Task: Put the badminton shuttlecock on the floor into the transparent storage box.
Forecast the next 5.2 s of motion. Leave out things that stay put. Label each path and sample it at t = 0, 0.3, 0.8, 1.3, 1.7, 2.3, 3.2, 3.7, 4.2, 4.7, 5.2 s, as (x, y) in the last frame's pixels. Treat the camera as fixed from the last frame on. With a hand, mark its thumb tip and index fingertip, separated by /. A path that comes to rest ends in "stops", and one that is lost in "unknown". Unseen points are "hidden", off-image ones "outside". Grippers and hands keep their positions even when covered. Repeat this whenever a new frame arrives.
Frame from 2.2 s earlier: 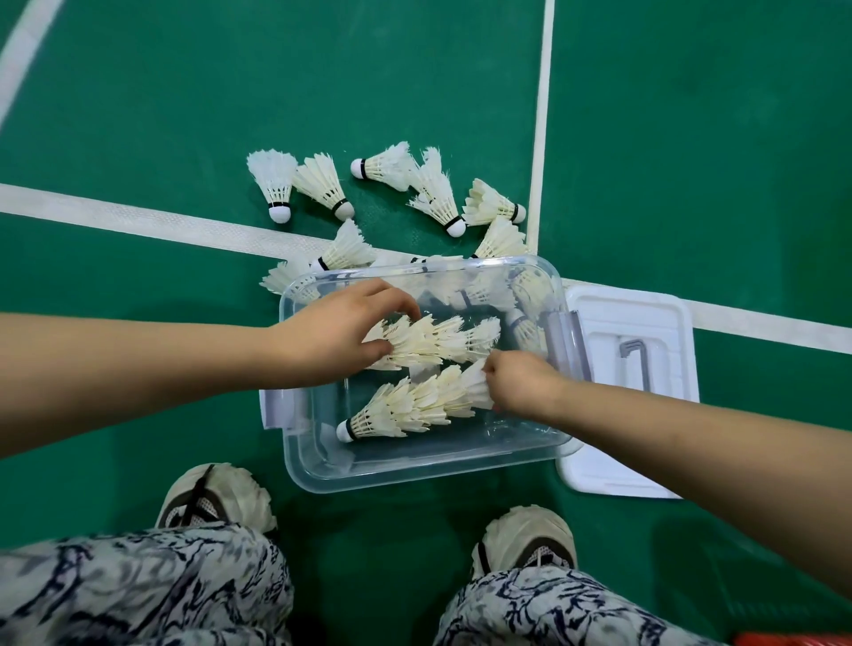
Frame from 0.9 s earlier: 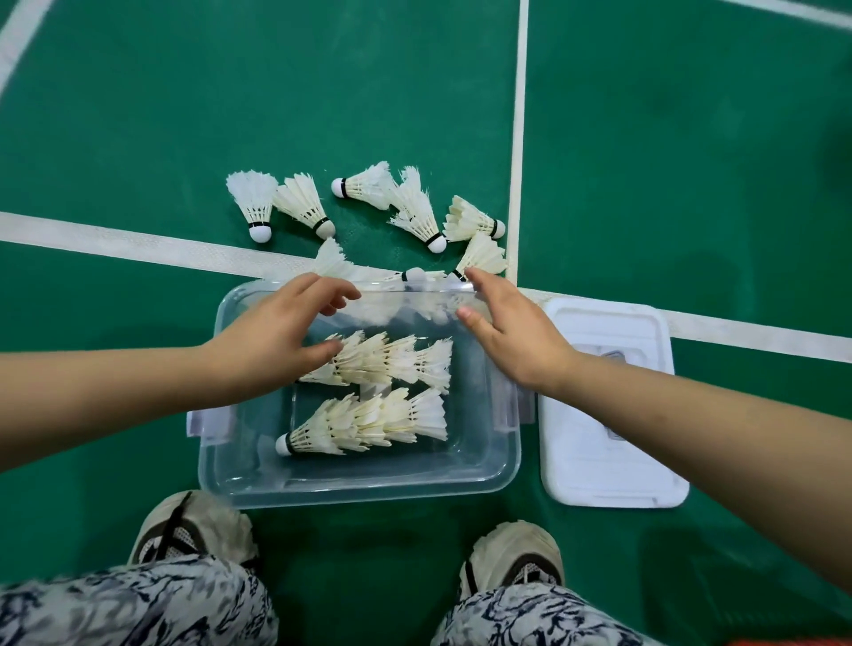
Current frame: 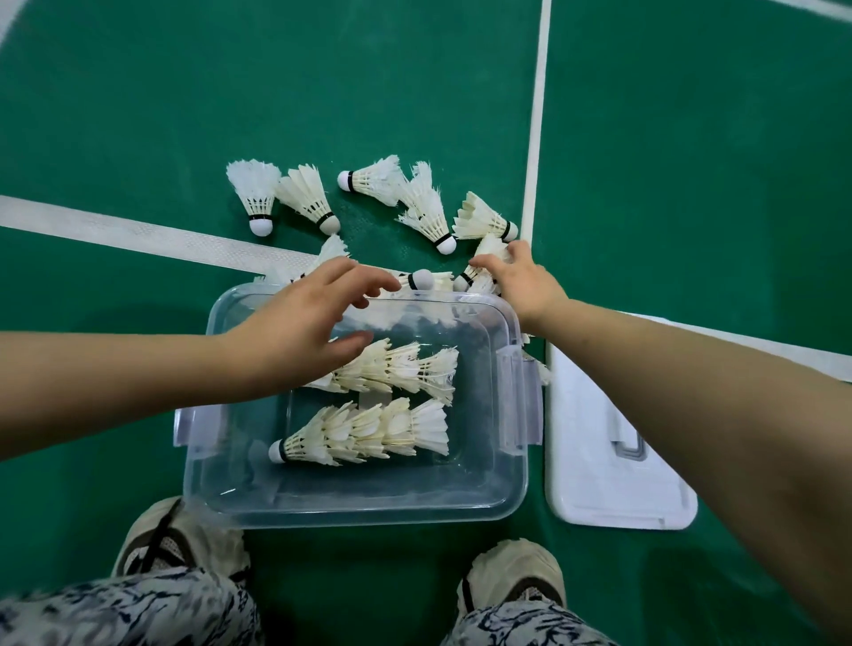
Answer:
cream feather shuttlecock: (482, 262) (484, 259) (507, 237) (500, 191) (405, 294) (501, 258) (493, 287) (479, 292) (477, 298) (470, 303) (455, 336)
white feather shuttlecock: hidden hidden (496, 276) (490, 271) (392, 379) (476, 299) (476, 332) (464, 334) (462, 342) (459, 350) (441, 374)
cream feather shuttlecock: hidden hidden hidden hidden (440, 426) (391, 378) (436, 400) (437, 396) (438, 406) (435, 405) (425, 413)
left hand: (375, 332)/(399, 285) (374, 334)/(400, 289) (372, 335)/(405, 292) (394, 373)/(414, 319) (447, 447)/(451, 388) (397, 402)/(392, 360) (417, 412)/(426, 381) (414, 408)/(425, 390) (415, 414)/(419, 398) (419, 407)/(403, 401) (412, 428)/(420, 379)
right hand: (486, 299)/(472, 259) (482, 302)/(475, 280) (496, 293)/(500, 255) (479, 302)/(493, 231) (376, 420)/(401, 338) (446, 327)/(488, 274) (447, 360)/(485, 306) (440, 367)/(470, 312) (438, 373)/(467, 317) (437, 382)/(464, 326) (422, 405)/(443, 349)

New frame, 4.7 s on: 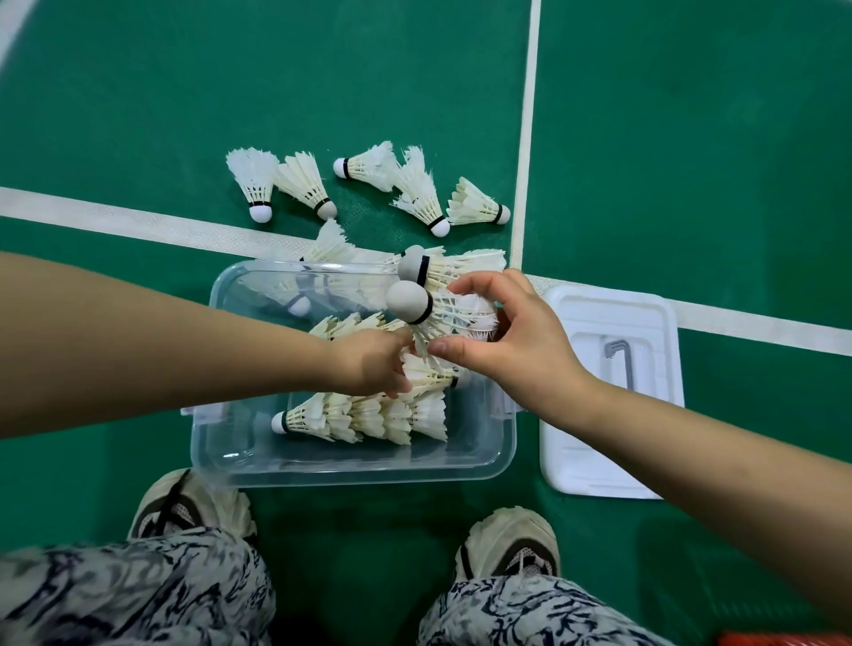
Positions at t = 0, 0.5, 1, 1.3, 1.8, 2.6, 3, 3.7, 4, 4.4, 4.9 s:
cream feather shuttlecock: (451, 266) (440, 300) (406, 336) (401, 334) (434, 308) (437, 313) (435, 321) (403, 362) (377, 390) (320, 353) (361, 363)
white feather shuttlecock: (443, 313) (430, 339) (384, 392) (383, 392) (351, 372) (353, 345) (397, 364) stops
left hand: (413, 379)/(396, 371) (402, 390)/(409, 344) (382, 375)/(385, 369) (376, 400)/(387, 368) (356, 351)/(342, 358) (339, 340)/(325, 354) (396, 372)/(390, 382) (347, 348)/(354, 343) (375, 383)/(386, 356) (327, 348)/(296, 347) (351, 361)/(335, 362)
right hand: (424, 344)/(448, 290) (411, 367)/(431, 316) (380, 406)/(380, 355) (377, 406)/(374, 345) (416, 352)/(414, 311) (432, 354)/(421, 318) (431, 360)/(420, 324) (417, 379)/(403, 381) (391, 395)/(379, 401) (404, 356)/(388, 348) (417, 358)/(404, 355)

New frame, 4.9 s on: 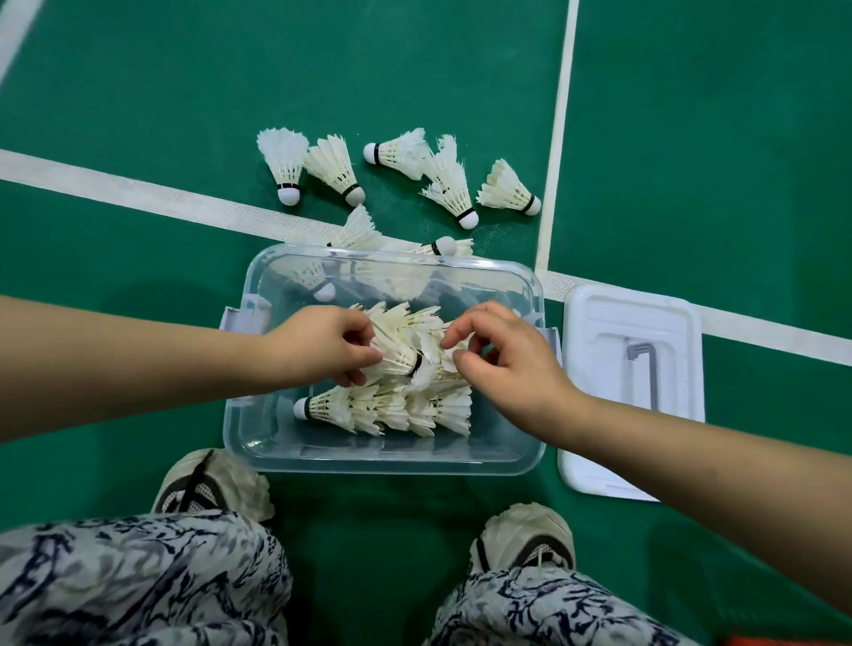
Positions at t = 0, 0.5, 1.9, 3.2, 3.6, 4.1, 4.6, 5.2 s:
cream feather shuttlecock: (426, 253) (426, 253) (421, 252) (373, 308) (331, 324) (359, 340) (368, 353) (369, 359)
cream feather shuttlecock: (458, 258) (458, 258) hidden hidden (449, 340) (453, 357) (450, 356) (403, 342)
left hand: (381, 352)/(366, 352) (385, 374)/(362, 376) (378, 313)/(358, 331) (356, 311)/(356, 325) (322, 309)/(290, 326) (353, 327)/(327, 351) (354, 356)/(342, 371) (380, 332)/(394, 280)
right hand: (452, 353)/(443, 350) (468, 343)/(456, 339) (424, 245)/(431, 240) (406, 303)/(417, 287) (448, 292)/(448, 303) (447, 309)/(447, 323) (451, 336)/(438, 315) (409, 318)/(401, 301)

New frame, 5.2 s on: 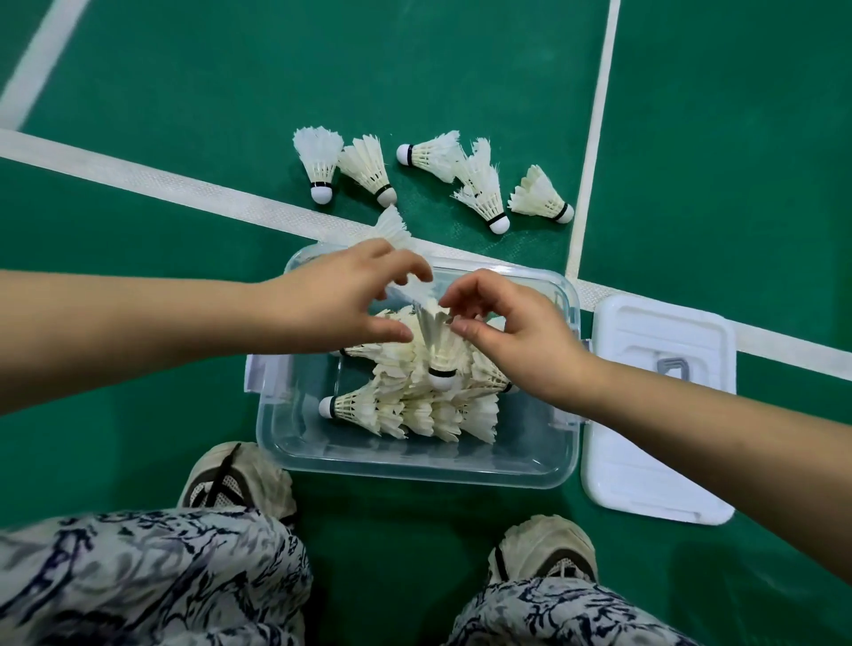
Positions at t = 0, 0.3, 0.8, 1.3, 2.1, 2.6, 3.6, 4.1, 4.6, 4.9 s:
cream feather shuttlecock: (443, 346) (400, 350) (383, 343) (368, 337) (345, 368) stops
white feather shuttlecock: (387, 229) (387, 229) (387, 229) (387, 229) (387, 229) (387, 229) (394, 241) (397, 246) (406, 238) (403, 190)
white feather shuttlecock: (336, 268) (336, 268) (336, 268) (336, 268) (336, 268) (336, 268) hidden hidden (353, 246) (349, 206)
left hand: (416, 335)/(431, 283) (395, 349)/(372, 338) (356, 326)/(336, 327) (373, 331)/(351, 338) (381, 294)/(373, 300) (378, 229)/(386, 163) (401, 248)/(425, 252) (389, 255)/(395, 242) (382, 246)/(380, 222) (379, 199)/(376, 174)
right hand: (446, 322)/(442, 305) (418, 323)/(412, 307) (434, 322)/(427, 310) (452, 338)/(443, 330) (464, 327)/(453, 323) (459, 226)/(444, 221) (456, 258)/(438, 254) (462, 260)/(444, 259) (466, 265)/(448, 264) (483, 273)/(464, 273)

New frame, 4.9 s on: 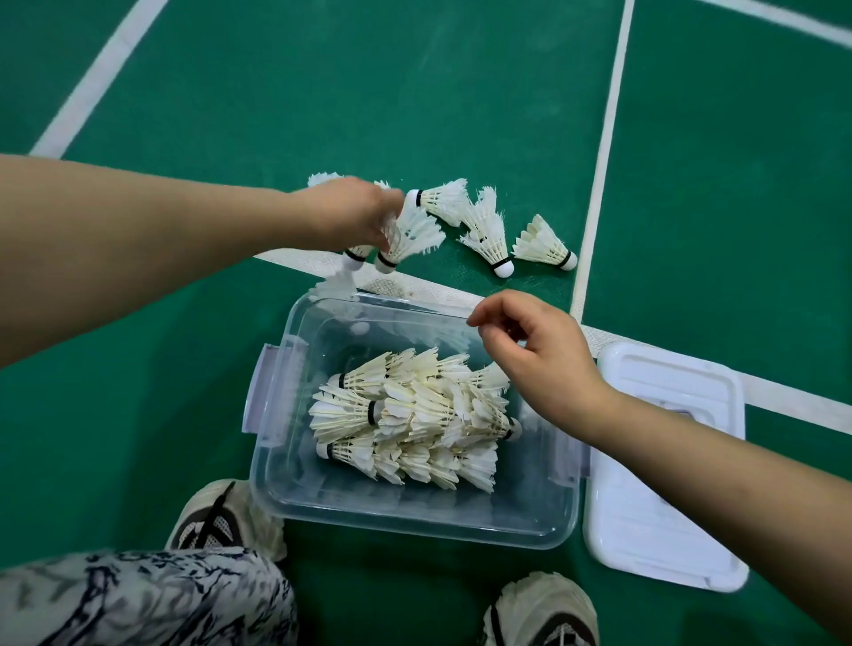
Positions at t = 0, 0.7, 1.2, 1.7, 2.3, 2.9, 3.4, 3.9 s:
white feather shuttlecock: (410, 237) (412, 305) (400, 357) (371, 371) (367, 367) stops
white feather shuttlecock: (358, 249) (346, 330) (357, 313) (362, 317) (375, 341) (429, 353) (399, 355) (390, 355)
left hand: (387, 244)/(384, 221) (396, 315)/(395, 271) (385, 306)/(421, 251) (388, 303)/(420, 263) (395, 334)/(415, 294) (424, 333)/(460, 292) (403, 292)/(436, 272) (378, 233)/(387, 212)
right hand: (484, 324)/(465, 324) (425, 313)/(434, 292) (415, 354)/(449, 392) (367, 344)/(374, 362) (396, 333)/(393, 343) (441, 352)/(471, 368) (403, 359)/(405, 377) (391, 361)/(414, 356)

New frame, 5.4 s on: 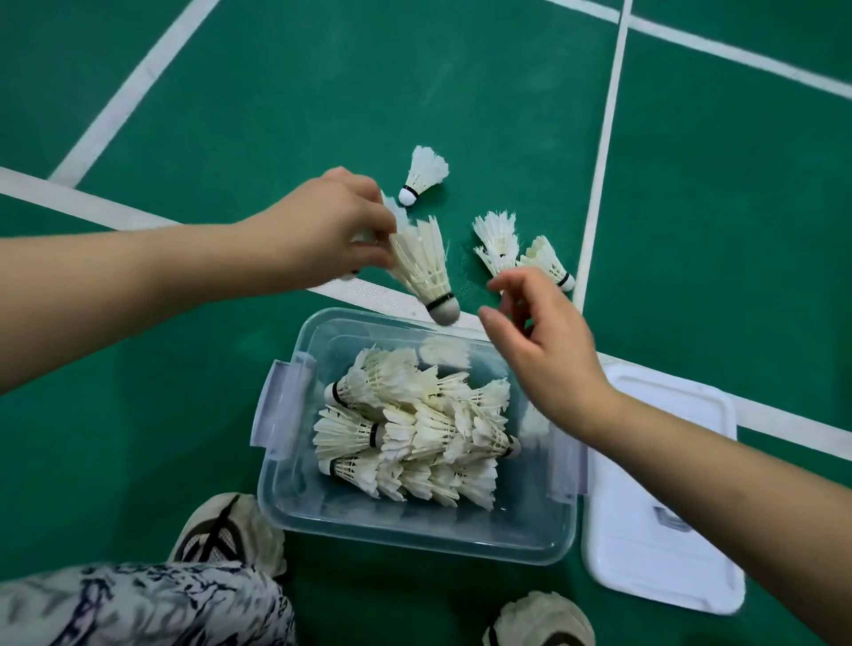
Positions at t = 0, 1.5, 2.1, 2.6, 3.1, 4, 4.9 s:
cream feather shuttlecock: (426, 269) (426, 367) (428, 373) hidden hidden hidden hidden
bright white feather shuttlecock: (391, 217) (409, 329) (421, 333) (454, 343) (503, 372) (450, 374) (455, 373)
left hand: (397, 249)/(388, 234) (419, 337)/(411, 349) (426, 337)/(417, 352) (447, 352)/(439, 364) (480, 384)/(483, 380) (434, 324)/(466, 317) (506, 277)/(522, 222)
right hand: (478, 305)/(482, 287) (429, 377)/(441, 385) (431, 378)/(434, 380) (459, 365)/(476, 324) (516, 373)/(518, 381) (463, 386)/(469, 396) (471, 377)/(505, 392)

